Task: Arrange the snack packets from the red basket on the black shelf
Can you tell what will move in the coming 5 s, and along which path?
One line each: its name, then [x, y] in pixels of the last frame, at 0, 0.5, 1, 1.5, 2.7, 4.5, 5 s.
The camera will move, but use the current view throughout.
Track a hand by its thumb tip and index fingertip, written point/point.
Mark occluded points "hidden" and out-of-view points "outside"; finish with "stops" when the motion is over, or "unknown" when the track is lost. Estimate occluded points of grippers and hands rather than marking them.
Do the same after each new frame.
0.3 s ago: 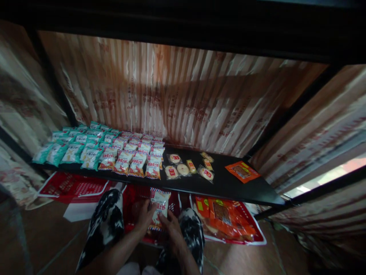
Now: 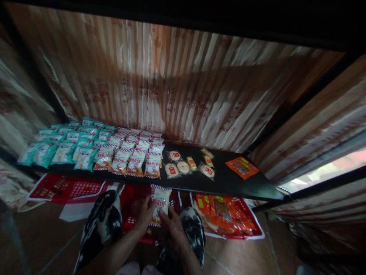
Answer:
white and red snack packet with striped edges: [160, 204] [169, 192] [180, 174] [182, 165] [178, 152] [185, 162] [181, 159]
left hand: [158, 198]/[156, 200] [166, 190]/[164, 187] [177, 173]/[176, 173] [178, 165]/[176, 163] unknown
right hand: [161, 210]/[160, 203] [171, 198]/[169, 192] [182, 178]/[181, 177] [184, 167]/[183, 166] [180, 153]/[178, 154] [187, 164]/[187, 163] [182, 162]/[182, 162]

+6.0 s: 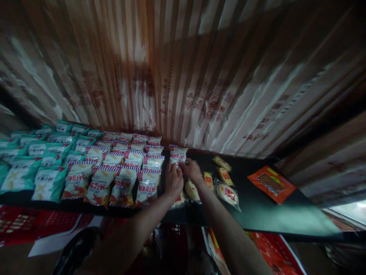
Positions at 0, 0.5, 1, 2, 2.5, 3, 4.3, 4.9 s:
white and red snack packet with striped edges: [178, 157] [175, 151] [172, 148] [169, 146] [168, 145] [168, 145] [169, 150] [169, 150]
left hand: [177, 169]/[176, 163] [174, 162]/[175, 160] [172, 157]/[174, 157] stops
right hand: [181, 162]/[181, 163] [178, 157]/[179, 158] [176, 153]/[177, 153] [172, 152]/[173, 151] [173, 154]/[176, 150] [174, 155]/[173, 151] [174, 188]/[169, 180] [176, 198]/[171, 189]

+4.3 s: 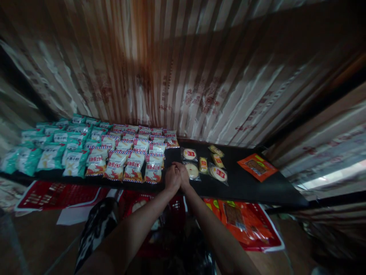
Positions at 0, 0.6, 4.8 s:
right hand: [176, 169]/[171, 164] [177, 177]/[173, 170] [172, 219]/[166, 217]

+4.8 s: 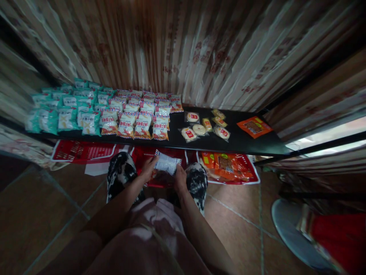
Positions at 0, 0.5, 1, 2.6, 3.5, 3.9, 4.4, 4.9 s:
left hand: [160, 156]/[160, 159] [163, 160]/[162, 158] [160, 158]/[161, 158] [157, 152]/[159, 158] [166, 162]/[165, 160] [168, 163]/[166, 159] [166, 162]/[164, 159] [165, 163]/[163, 160]
right hand: [178, 163]/[173, 164] [180, 167]/[175, 165] [177, 170]/[172, 168] [173, 169]/[170, 168] stops

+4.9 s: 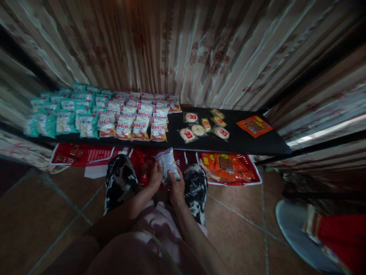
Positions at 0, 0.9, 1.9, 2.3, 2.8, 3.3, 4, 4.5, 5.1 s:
white and red snack packet with striped edges: [168, 164] [164, 164] [166, 165] [172, 158] [173, 154] [177, 146] [176, 142] [178, 140] [178, 136]
left hand: [163, 164]/[162, 162] [165, 161]/[165, 160] [166, 159]/[166, 159] [169, 161]/[168, 158] [171, 157]/[169, 156] [173, 152]/[172, 149] [173, 147]/[172, 146] [173, 144]/[171, 142] [174, 142]/[171, 139]
right hand: [170, 171]/[175, 165] [165, 181]/[167, 166] [174, 171]/[171, 167] [179, 164]/[177, 163] [179, 161]/[178, 158] [183, 153]/[182, 152] [183, 148]/[181, 147] [184, 145]/[183, 144] [183, 143]/[183, 141]

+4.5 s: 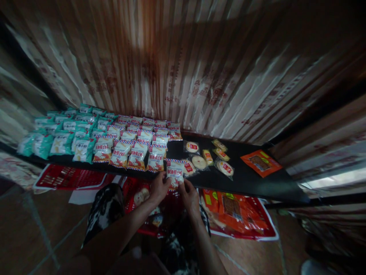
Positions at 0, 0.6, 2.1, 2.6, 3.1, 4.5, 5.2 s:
white and red snack packet with striped edges: [175, 173] [175, 168] [178, 158] [183, 156] [182, 146] [180, 138] [176, 137]
left hand: [170, 177]/[168, 173] [170, 175]/[168, 170] [175, 168]/[172, 158] [178, 166]/[176, 156] unknown
right hand: [181, 181]/[180, 178] [181, 179]/[181, 174] [185, 164]/[183, 164] [188, 162]/[187, 162] [188, 152]/[186, 152] [184, 144]/[185, 144] [182, 143]/[181, 142]

